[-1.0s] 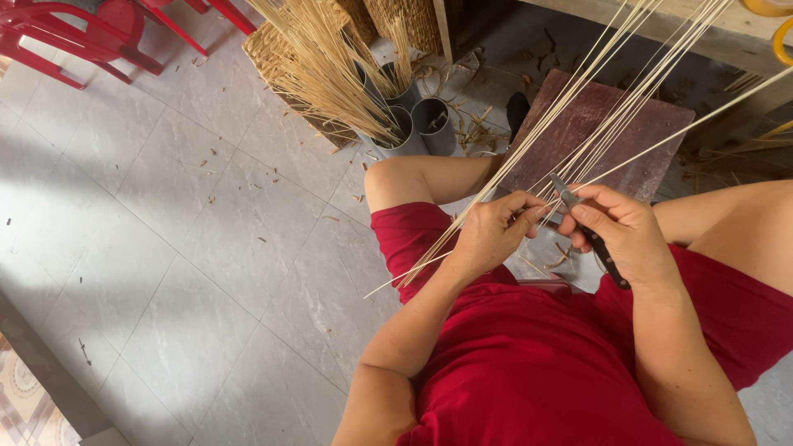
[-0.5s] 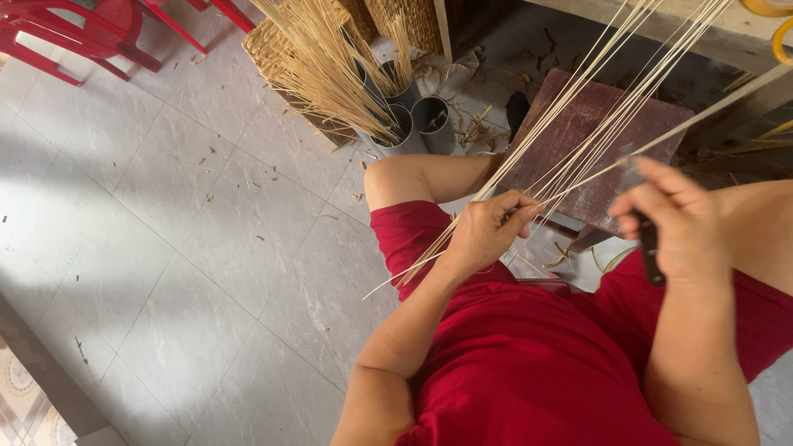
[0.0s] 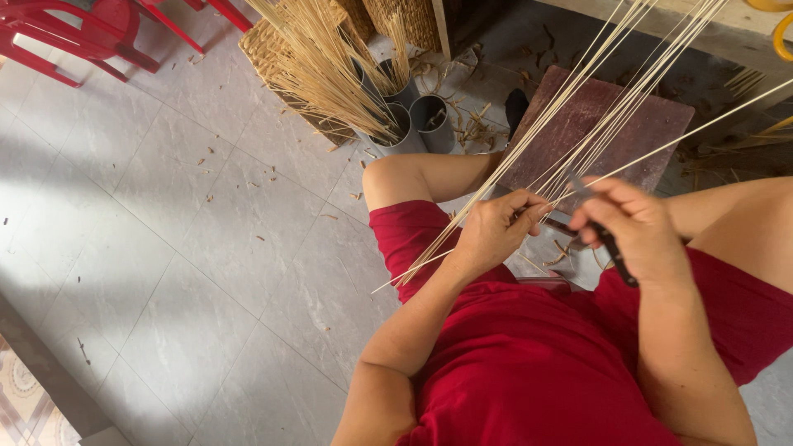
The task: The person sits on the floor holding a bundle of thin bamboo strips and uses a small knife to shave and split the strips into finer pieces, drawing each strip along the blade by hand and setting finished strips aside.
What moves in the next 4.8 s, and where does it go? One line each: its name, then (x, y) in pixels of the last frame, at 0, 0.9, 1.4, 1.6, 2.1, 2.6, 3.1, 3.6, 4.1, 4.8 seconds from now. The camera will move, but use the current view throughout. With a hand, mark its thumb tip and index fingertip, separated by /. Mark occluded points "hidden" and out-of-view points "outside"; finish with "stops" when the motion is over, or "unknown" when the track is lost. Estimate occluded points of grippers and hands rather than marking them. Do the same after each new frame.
small black-handled knife: (602, 230) (630, 217) (666, 207) (634, 237) (583, 241) (643, 234) (581, 244) (630, 244) (576, 246) (630, 242)
bundle of thin bamboo strips: (558, 134) (559, 133) (555, 137) (553, 154) (523, 183) (521, 185) stops
single long bamboo strip: (605, 177) (600, 184) (603, 188) (609, 184) (583, 204) (575, 215) (572, 212) (569, 217) stops
left hand: (545, 209)/(548, 204) (545, 211)/(547, 206) (537, 215)/(540, 212) (543, 217)/(546, 215) (544, 225)/(548, 222) (538, 232)/(542, 231) (540, 229)/(542, 227) (540, 231)/(543, 229) (538, 231)/(542, 228) (532, 234)/(535, 231)
right hand: (590, 205)/(576, 185) (617, 193)/(606, 176) (667, 178)/(656, 162) (630, 199)/(623, 179) (581, 223)/(566, 204) (637, 206)/(627, 187) (578, 227)/(563, 209) (624, 212)/(610, 195) (574, 231)/(560, 211) (627, 210)/(612, 196)

